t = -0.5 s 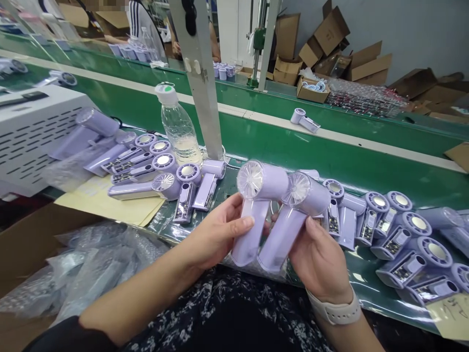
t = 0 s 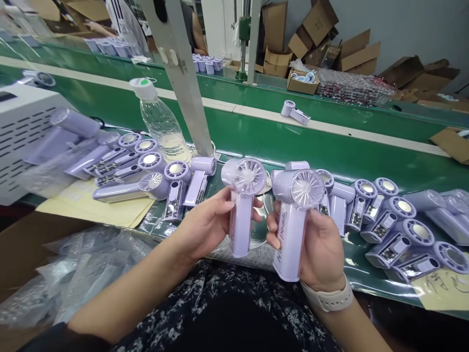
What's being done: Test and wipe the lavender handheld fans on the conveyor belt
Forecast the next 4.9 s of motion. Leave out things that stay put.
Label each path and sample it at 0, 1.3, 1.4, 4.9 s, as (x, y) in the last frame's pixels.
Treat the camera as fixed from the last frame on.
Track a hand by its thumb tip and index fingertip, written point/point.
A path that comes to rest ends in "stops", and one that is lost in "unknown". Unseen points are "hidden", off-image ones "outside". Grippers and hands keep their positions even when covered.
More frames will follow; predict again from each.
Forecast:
lavender handheld fan: (243, 201) (254, 211) (257, 206) hidden
lavender handheld fan: (176, 189) (176, 189) (176, 189) (196, 176)
white charging cable: hidden hidden (250, 249) (262, 242)
left hand: (240, 202)/(251, 194) (254, 217)/(263, 194) (256, 224)/(264, 196) (202, 171)/(215, 180)
right hand: (308, 207)/(289, 208) (304, 206)/(300, 188) (298, 219)/(307, 192) unknown

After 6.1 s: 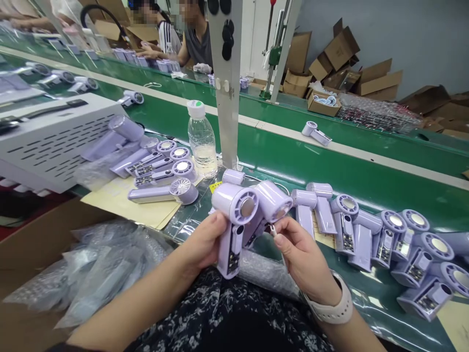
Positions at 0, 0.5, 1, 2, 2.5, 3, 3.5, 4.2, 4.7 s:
lavender handheld fan: (233, 225) (243, 217) (238, 193) (222, 201) (224, 200) (246, 194) (269, 210) (265, 206) (269, 208)
lavender handheld fan: (264, 210) (273, 218) (265, 184) (251, 186) (244, 185) (307, 207) (310, 221) (311, 229) (312, 225)
white charging cable: (289, 244) (296, 265) (287, 226) (286, 223) (285, 219) (276, 270) (287, 271) stops
left hand: (224, 217)/(243, 220) (226, 200)/(252, 218) (209, 176)/(253, 197) (190, 195)/(243, 208) (202, 193)/(239, 196) (248, 205)/(256, 196) (280, 234)/(281, 213) (276, 220)/(270, 206) (279, 222)/(273, 215)
right hand: (274, 232)/(275, 237) (289, 239)/(293, 244) (257, 244)/(252, 261) (262, 233)/(261, 258) (269, 227)/(260, 242) (297, 219)/(294, 210) (306, 234)/(300, 218) (308, 235)/(300, 228) (312, 228)/(302, 223)

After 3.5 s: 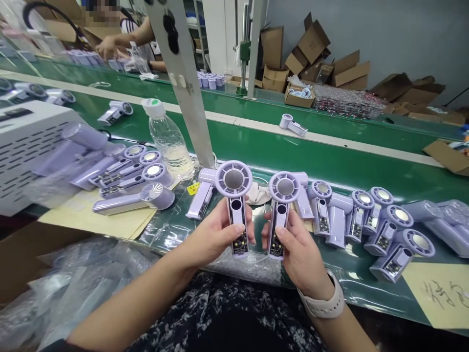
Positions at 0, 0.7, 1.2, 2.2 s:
lavender handheld fan: (236, 203) (236, 200) (240, 202) (248, 217)
lavender handheld fan: (281, 209) (282, 217) (283, 213) (284, 226)
left hand: (247, 225)/(250, 205) (246, 213)/(243, 200) (249, 214)/(246, 208) (240, 209)/(243, 205)
right hand: (276, 222)/(272, 208) (279, 222)/(273, 217) (283, 215)/(276, 212) (291, 216)/(274, 212)

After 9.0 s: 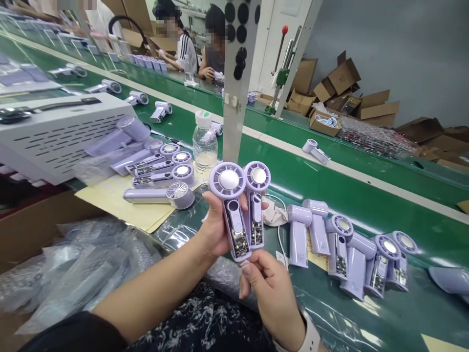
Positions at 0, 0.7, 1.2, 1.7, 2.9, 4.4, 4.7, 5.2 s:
lavender handheld fan: (233, 207) (234, 206) (236, 222) (256, 239) (273, 245) (169, 203) (184, 200) (182, 202)
lavender handheld fan: (256, 200) (260, 200) (262, 212) (264, 210) (245, 233) (245, 233) (249, 233) (252, 232)
white charging cable: (280, 240) (281, 239) (280, 242) (266, 295) stops
left hand: (209, 191)/(245, 211) (211, 191)/(247, 213) (206, 218)/(250, 232) (243, 255)/(253, 232) (127, 173)/(120, 178) (183, 215)/(176, 200) (192, 207)/(185, 193) (272, 169)/(272, 161)
right hand: (243, 259)/(242, 276) (260, 267)/(250, 281) (264, 253)/(254, 278) (256, 238)/(258, 219) (263, 268)/(263, 230) (238, 262)/(234, 248) (265, 241)/(274, 220) (259, 244)/(261, 217)

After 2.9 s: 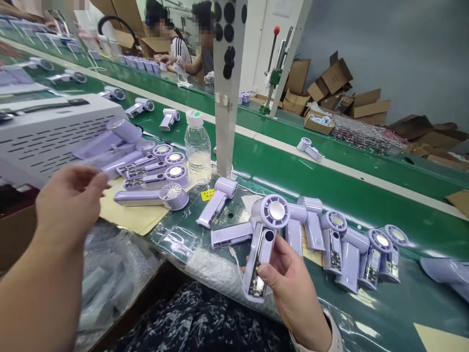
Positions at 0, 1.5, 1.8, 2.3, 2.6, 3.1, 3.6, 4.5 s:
lavender handheld fan: (265, 242) (161, 205) (177, 201) (174, 202) (173, 203) stops
lavender handheld fan: (236, 233) (236, 233) (243, 232) (246, 231) (252, 231) (280, 231) (233, 183) (263, 195)
lavender handheld fan: (209, 130) (209, 130) (209, 130) (209, 130) (266, 143) (244, 243) (211, 197) (237, 202)
white charging cable: (238, 264) (238, 264) (238, 264) (238, 264) (238, 264) (238, 264) (280, 252) (279, 240)
left hand: (116, 175)/(108, 180) (176, 216)/(168, 201) (185, 208)/(178, 194) (266, 168)/(266, 161) (265, 151)/(260, 146) (241, 230)/(241, 240) (187, 183)/(226, 197) (241, 204)/(249, 207)
right hand: (256, 265)/(256, 228) (232, 262)/(228, 248) (259, 239)/(268, 219) (254, 243)/(255, 217) (255, 240)/(260, 215) (275, 240)/(278, 216) (234, 256)/(232, 259) (245, 254)/(242, 273)

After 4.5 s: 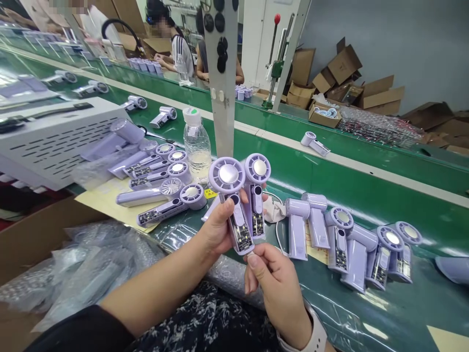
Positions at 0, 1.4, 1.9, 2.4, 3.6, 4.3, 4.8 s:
lavender handheld fan: (256, 193) (170, 196) (88, 187) (139, 197) (158, 199) hidden hidden
lavender handheld fan: (233, 200) (132, 221) (66, 210) (120, 213) (146, 215) (197, 220) (251, 225)
clear plastic bottle: (197, 147) (197, 147) (197, 147) (249, 204) (229, 181) (206, 153) (206, 153)
white charging cable: (278, 238) (241, 236) (170, 267) stops
white wiping cloth: (274, 208) (274, 208) (274, 208) (274, 208) (274, 208) (258, 208) (248, 233)
left hand: (236, 202)/(247, 205) (94, 241)/(161, 216) outside/(76, 200) (117, 217)/(127, 197) (140, 212)/(159, 205) (197, 221)/(210, 207) (254, 264)/(255, 223)
right hand: (244, 252)/(243, 271) (199, 244)/(206, 262) (191, 170)/(221, 142) (259, 182)/(252, 178) (226, 157)/(239, 157) (266, 212)/(263, 218) (246, 244)/(236, 240)

